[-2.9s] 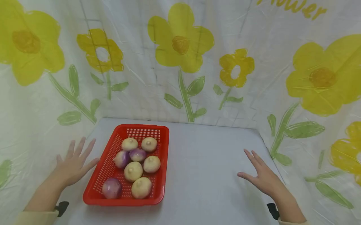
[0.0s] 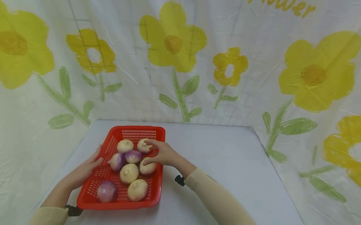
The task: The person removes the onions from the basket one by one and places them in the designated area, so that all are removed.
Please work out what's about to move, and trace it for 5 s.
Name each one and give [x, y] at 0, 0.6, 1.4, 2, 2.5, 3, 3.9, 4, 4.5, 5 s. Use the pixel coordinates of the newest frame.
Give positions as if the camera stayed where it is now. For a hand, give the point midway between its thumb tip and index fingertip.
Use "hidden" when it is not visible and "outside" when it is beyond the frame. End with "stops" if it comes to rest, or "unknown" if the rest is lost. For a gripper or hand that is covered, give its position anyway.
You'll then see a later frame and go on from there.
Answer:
cream onion with pink tinge: [148, 166] [148, 166] [146, 169] [142, 161] [150, 145] [170, 130] [180, 143] stops
right hand: [141, 151] [136, 158] [144, 170] [136, 159] [146, 143] [167, 127] [178, 140] [178, 141] [178, 142] [181, 131]

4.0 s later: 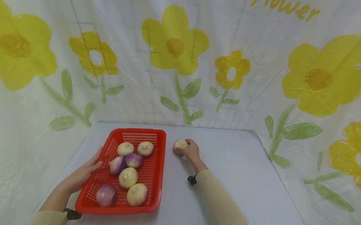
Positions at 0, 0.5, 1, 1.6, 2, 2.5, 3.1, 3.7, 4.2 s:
cream onion with purple base: [146, 149] [146, 149] [146, 149] [146, 149] [146, 149] [146, 149] [144, 148] [143, 147] [138, 145]
right hand: [179, 144] [179, 145] [182, 134] [158, 127] [146, 130] [141, 134] [145, 138] [145, 143] [138, 141]

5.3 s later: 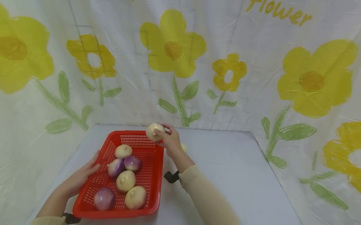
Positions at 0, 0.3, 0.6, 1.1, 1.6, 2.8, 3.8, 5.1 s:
cream onion with purple base: [155, 132] [167, 133] [181, 133] [195, 144] [194, 150] stops
right hand: [155, 126] [168, 127] [182, 128] [195, 141] [194, 146] [204, 135] [170, 124] [134, 149]

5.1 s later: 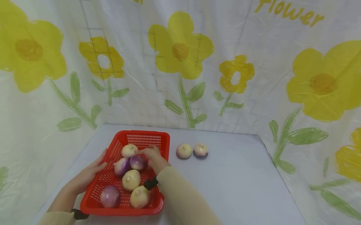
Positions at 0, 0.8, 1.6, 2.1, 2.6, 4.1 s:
small purple onion: [138, 162] [137, 157] [148, 139] [167, 134] [186, 137] [219, 152]
right hand: [140, 149] [136, 153] [146, 135] [165, 130] [185, 134] [217, 148]

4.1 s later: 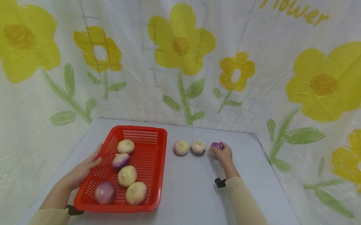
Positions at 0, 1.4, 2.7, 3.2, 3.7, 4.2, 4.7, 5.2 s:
half purple, half cream onion: [121, 161] [121, 161] [121, 161] [121, 161] [120, 162] [120, 162] [124, 155] [129, 147]
right hand: [214, 146] [208, 129] [137, 132] [128, 143] [120, 153] [117, 158] [120, 153] [127, 144]

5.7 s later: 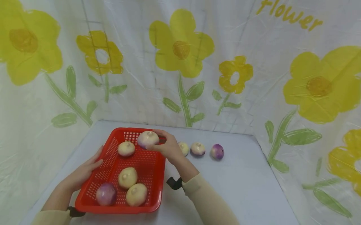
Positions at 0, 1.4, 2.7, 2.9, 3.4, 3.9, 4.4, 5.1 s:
half purple, half cream onion: [148, 140] [181, 168] [181, 168] [181, 168] [181, 168] [181, 168] [181, 168] hidden
large cream onion with purple base: [136, 194] [136, 194] [136, 194] [136, 194] [136, 194] [125, 196] [124, 188] [156, 161]
right hand: [146, 139] [180, 167] [143, 160] [133, 168] [125, 186] [122, 195] [123, 186] [156, 160]

